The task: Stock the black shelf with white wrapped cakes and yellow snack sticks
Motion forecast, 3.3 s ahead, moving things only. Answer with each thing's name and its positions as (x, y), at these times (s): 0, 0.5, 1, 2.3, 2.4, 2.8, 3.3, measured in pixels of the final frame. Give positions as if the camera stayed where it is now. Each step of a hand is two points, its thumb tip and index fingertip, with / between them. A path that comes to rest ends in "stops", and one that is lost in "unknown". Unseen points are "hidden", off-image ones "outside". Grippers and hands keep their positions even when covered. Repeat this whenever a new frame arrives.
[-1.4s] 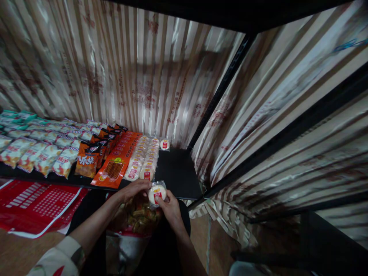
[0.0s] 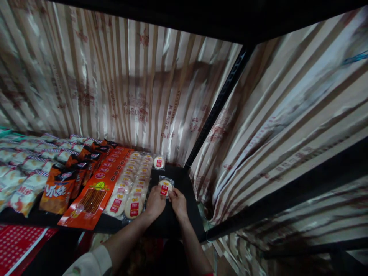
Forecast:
white wrapped round cake with red label: (165, 188) (161, 176) (160, 169) (160, 165) stops
left hand: (162, 195)/(162, 186) (161, 186)/(161, 177) (162, 178)/(163, 172) unknown
right hand: (169, 191)/(168, 191) (166, 177)/(165, 176) (164, 172)/(164, 169) (163, 169)/(165, 166) (163, 169)/(165, 166) (163, 169)/(165, 166) (167, 169)/(168, 169)

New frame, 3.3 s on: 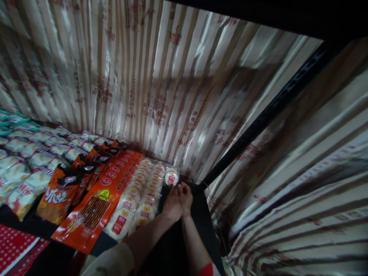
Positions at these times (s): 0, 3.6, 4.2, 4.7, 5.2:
left hand: (178, 198)/(180, 190) outside outside outside outside
right hand: (180, 186)/(180, 184) outside outside outside outside

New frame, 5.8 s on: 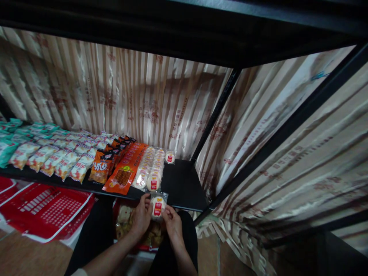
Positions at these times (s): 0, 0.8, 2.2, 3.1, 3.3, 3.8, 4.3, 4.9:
white wrapped round cake with red label: (158, 207) (174, 189) (173, 170) (171, 163) (171, 162) stops
left hand: (151, 203)/(150, 196) (166, 190)/(168, 185) (172, 182)/(173, 175) (172, 177)/(173, 168) (171, 175)/(174, 168) stops
right hand: (162, 210)/(161, 206) (177, 194)/(177, 194) (176, 174)/(176, 176) (175, 166)/(174, 167) (175, 165)/(174, 166) stops

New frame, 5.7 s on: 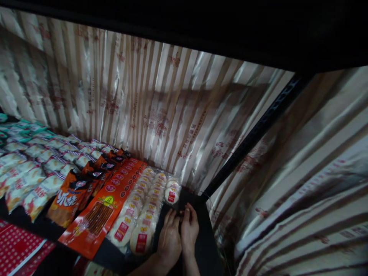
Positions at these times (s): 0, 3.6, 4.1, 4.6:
right hand: (188, 209)/(187, 205) outside outside outside

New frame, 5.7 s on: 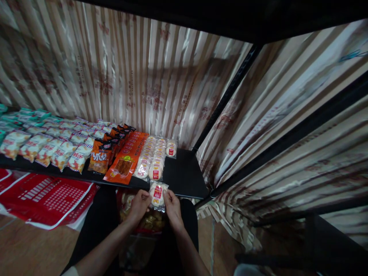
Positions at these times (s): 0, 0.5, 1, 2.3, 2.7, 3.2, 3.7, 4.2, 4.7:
white wrapped round cake with red label: (158, 193) (162, 190) (159, 199) (170, 192) (176, 186) (177, 177) (177, 170) (176, 163) (174, 158)
left hand: (152, 197)/(149, 196) (157, 191)/(151, 187) unknown
right hand: (164, 191)/(161, 193) (166, 194)/(165, 195) (163, 203)/(172, 195) (175, 191)/(176, 187) (179, 186)/(178, 186) (181, 178)/(180, 179) (181, 170)/(179, 172) (179, 163)/(177, 164) (178, 158)/(177, 158)

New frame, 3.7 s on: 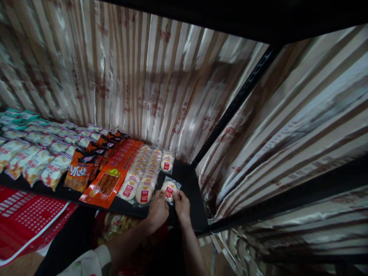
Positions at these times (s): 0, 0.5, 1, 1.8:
white wrapped round cake with red label: (170, 190) (169, 180) (168, 174) (167, 170)
left hand: (164, 204)/(166, 193) (166, 195)/(166, 183) (165, 188)/(166, 176) (165, 186)/(166, 174)
right hand: (174, 192)/(172, 192) (173, 181)/(172, 181) (172, 174)/(172, 173) (171, 171)/(171, 171)

